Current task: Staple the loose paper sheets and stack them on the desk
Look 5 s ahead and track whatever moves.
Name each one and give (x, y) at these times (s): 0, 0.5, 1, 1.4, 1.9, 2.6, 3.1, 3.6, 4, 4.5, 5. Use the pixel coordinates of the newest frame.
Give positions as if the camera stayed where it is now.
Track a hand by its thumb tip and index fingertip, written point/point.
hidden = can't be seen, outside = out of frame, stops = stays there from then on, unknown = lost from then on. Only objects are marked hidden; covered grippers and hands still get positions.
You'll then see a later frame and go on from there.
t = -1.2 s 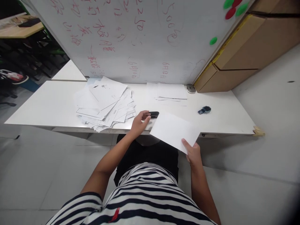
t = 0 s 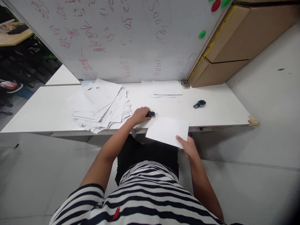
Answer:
blank white paper sheets: (168, 131) (167, 132) (166, 130) (165, 131) (167, 130) (166, 130) (167, 130) (170, 134) (169, 132) (163, 90) (164, 88)
left hand: (150, 118)/(149, 114) (149, 119)/(149, 115) (147, 120)/(150, 116) (154, 107)/(152, 108) (160, 108)/(156, 102) (146, 95)/(149, 93) (144, 117)/(144, 113) stops
right hand: (176, 136)/(177, 137) (175, 136)/(176, 137) (174, 134)/(176, 135) (174, 134)/(174, 135) (176, 134)/(176, 133) (175, 133)/(175, 132) (177, 134)/(177, 134) (181, 137)/(180, 137) (179, 136)/(178, 136) (172, 92)/(172, 92) (170, 85)/(177, 79)

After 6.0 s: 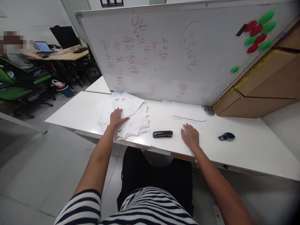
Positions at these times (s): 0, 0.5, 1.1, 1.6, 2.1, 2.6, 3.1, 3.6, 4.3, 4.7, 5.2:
paper sheets with printed letterhead: (129, 106) (124, 108) (130, 114) (177, 157) (178, 152) (176, 136) (172, 140) (177, 141) (179, 146) (185, 153) (181, 155)
left hand: (129, 117)/(122, 108) (118, 114)/(118, 113) (131, 124)/(129, 122) (165, 160)/(166, 157) (165, 154)/(161, 146) (159, 138)/(157, 136) (161, 140)/(160, 138) (162, 140)/(162, 143) (161, 142)/(161, 143) (163, 143)/(162, 139) (164, 149)/(164, 152)
right hand: (183, 129)/(183, 125) (183, 129)/(183, 125) (182, 129)/(182, 125) (193, 164)/(191, 156) (193, 161)/(197, 153) (185, 148)/(189, 141) (183, 147)/(182, 143) (181, 145)/(180, 144) (189, 156)/(189, 155) (193, 163)/(193, 160) (190, 167)/(189, 161)

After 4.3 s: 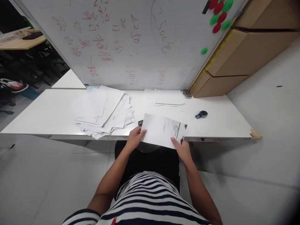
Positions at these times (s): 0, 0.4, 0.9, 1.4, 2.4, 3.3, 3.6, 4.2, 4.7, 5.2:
black stapler: (141, 122) (141, 122) (141, 122) (147, 121) (149, 122) (149, 123) (151, 124) (145, 124) (150, 123) (150, 123)
paper sheets with printed letterhead: (163, 131) (168, 136) (165, 138) (168, 136) (172, 140) (172, 137) (173, 136) (174, 136) (184, 135) (182, 137)
left hand: (145, 130)/(146, 131) (147, 131)/(147, 127) (148, 136)/(149, 139) (150, 127)/(151, 122) (151, 126)/(150, 122) (152, 127)/(151, 122) (153, 118)/(154, 120) (161, 116)/(159, 109) (149, 123)/(148, 117) (147, 126)/(148, 120)
right hand: (172, 137)/(172, 136) (176, 143)/(176, 140) (173, 147)/(173, 142) (179, 143)/(178, 140) (182, 145)/(182, 143) (183, 141)/(182, 140) (184, 139)/(183, 138) (184, 139)/(184, 138) (195, 141)/(195, 140) (193, 142)/(193, 139)

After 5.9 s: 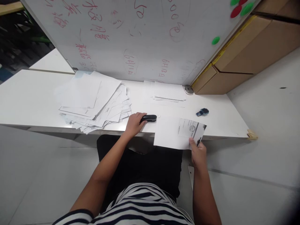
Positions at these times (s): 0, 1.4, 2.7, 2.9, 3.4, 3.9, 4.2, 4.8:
paper sheets with printed letterhead: (179, 133) (169, 92) stops
paper sheets with faint printed table: hidden hidden (92, 92) (81, 85) (92, 92) (98, 94) (96, 88) (141, 127)
left hand: (146, 121)/(147, 114) (146, 119)/(146, 113) (87, 99)/(84, 99) (76, 96)/(76, 99) (88, 98)/(83, 97) (91, 100)/(90, 105) (90, 98)/(88, 101) (128, 144)/(130, 144)
right hand: (190, 138)/(190, 135) (168, 105)/(170, 100) (171, 104)/(176, 99) (171, 104)/(176, 99) (171, 104)/(175, 100) (171, 104)/(175, 100) (171, 104)/(175, 100) (159, 149)/(155, 136)

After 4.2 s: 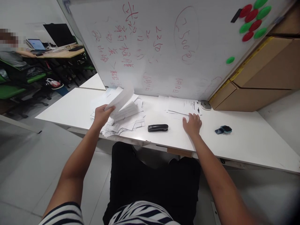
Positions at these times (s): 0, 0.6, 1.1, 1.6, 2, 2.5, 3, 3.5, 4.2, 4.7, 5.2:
paper sheets with faint printed table: (120, 101) (152, 136) (180, 151) (163, 149) (172, 142) (163, 131) (162, 134) (191, 160) (184, 152) (180, 150) (180, 150)
left hand: (115, 108)/(113, 110) (138, 147)/(140, 148) (162, 158)/(165, 153) (159, 151)/(157, 142) (152, 142)/(153, 133) (154, 133)/(154, 128) (154, 134)/(154, 133) (159, 136)/(161, 128) (160, 131)/(162, 126) stops
right hand: (185, 118)/(189, 115) (168, 161)/(166, 147) (186, 161)/(186, 156) (182, 162)/(199, 149) (181, 154)/(179, 151) (170, 137)/(169, 134) (173, 140)/(170, 138) (192, 172)/(193, 170) (192, 164)/(193, 165) (189, 159)/(189, 161) (190, 158)/(191, 159)

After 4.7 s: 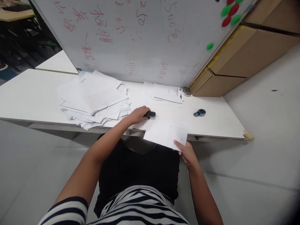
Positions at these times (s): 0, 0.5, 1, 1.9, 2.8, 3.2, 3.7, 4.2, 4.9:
paper sheets with faint printed table: (166, 134) (167, 134) (165, 132) (166, 131) (164, 130) (169, 135) (165, 143) (165, 141) (175, 94)
left hand: (147, 118)/(150, 114) (146, 118)/(150, 114) (146, 119)/(150, 114) (159, 107)/(154, 97) (150, 111)/(150, 106) (147, 116)/(145, 113) stops
right hand: (174, 140)/(174, 142) (175, 139)/(176, 140) (174, 137)/(175, 138) (174, 136)/(175, 138) (175, 134)/(174, 138) (181, 140)/(179, 144) (179, 146)/(177, 148) (178, 144)/(176, 146) (182, 98)/(182, 96)

